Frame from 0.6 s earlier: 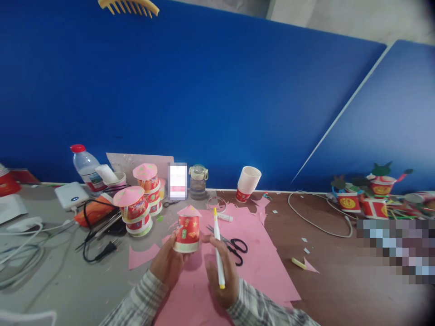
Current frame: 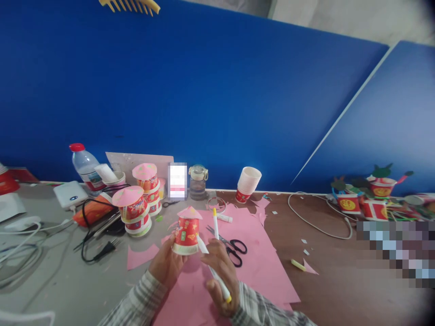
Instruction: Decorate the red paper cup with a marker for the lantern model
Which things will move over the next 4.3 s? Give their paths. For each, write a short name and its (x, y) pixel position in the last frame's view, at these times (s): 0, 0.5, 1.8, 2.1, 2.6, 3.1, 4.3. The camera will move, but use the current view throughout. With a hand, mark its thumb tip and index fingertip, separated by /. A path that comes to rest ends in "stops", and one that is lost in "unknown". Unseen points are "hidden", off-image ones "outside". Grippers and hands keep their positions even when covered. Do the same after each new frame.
red paper cup with pink cone roof: (188, 233) (188, 233) (187, 230) (184, 228) (171, 230) (171, 230) (166, 222)
white marker with yellow end: (213, 271) (214, 269) (211, 279) (219, 261) (216, 256) (212, 253) (211, 237)
left hand: (174, 235)/(181, 226) (174, 234)/(181, 226) (178, 238)/(183, 227) (169, 234)/(182, 226) (156, 235)/(174, 233) (158, 235)/(174, 233) (151, 229)/(169, 222)
right hand: (211, 283)/(199, 258) (211, 280)/(200, 260) (205, 284)/(198, 262) (214, 270)/(207, 249) (207, 258)/(205, 244) (205, 259)/(205, 239) (204, 250)/(203, 228)

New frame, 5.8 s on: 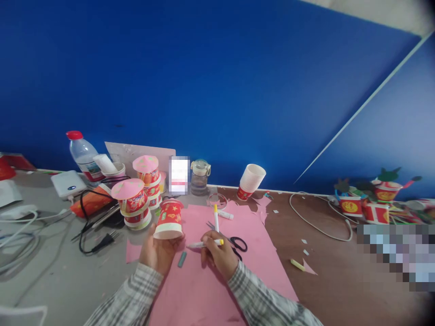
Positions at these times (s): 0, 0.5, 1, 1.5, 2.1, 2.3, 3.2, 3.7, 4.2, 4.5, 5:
white marker with yellow end: (206, 244) (206, 248) (199, 245) (194, 235) (187, 250) (187, 250) stops
gray-green marker cap: (181, 259) (181, 259) (179, 267) (176, 265) (176, 265) (176, 265) (172, 272) (170, 276) stops
yellow marker cap: (215, 208) (215, 208) (215, 208) (215, 208) (215, 208) (215, 208) (215, 208) (210, 212) (201, 211) (201, 217) (207, 204)
right hand: (203, 237)/(204, 243) (203, 240)/(204, 247) (210, 230)/(205, 241) (202, 241)/(197, 238) (193, 244)/(191, 245) (192, 244)/(188, 243) unknown

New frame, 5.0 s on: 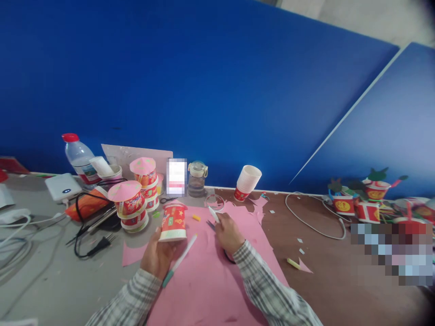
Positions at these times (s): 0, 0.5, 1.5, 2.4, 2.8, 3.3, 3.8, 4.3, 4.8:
white marker with green end: (215, 216) (213, 216) (204, 249) (201, 248) stops
left hand: (158, 227)/(169, 218) (172, 233)/(176, 218) stops
right hand: (215, 223)/(210, 220) (218, 224)/(212, 210) (203, 258)/(192, 240) (196, 250)/(191, 237) (195, 250)/(190, 238) stops

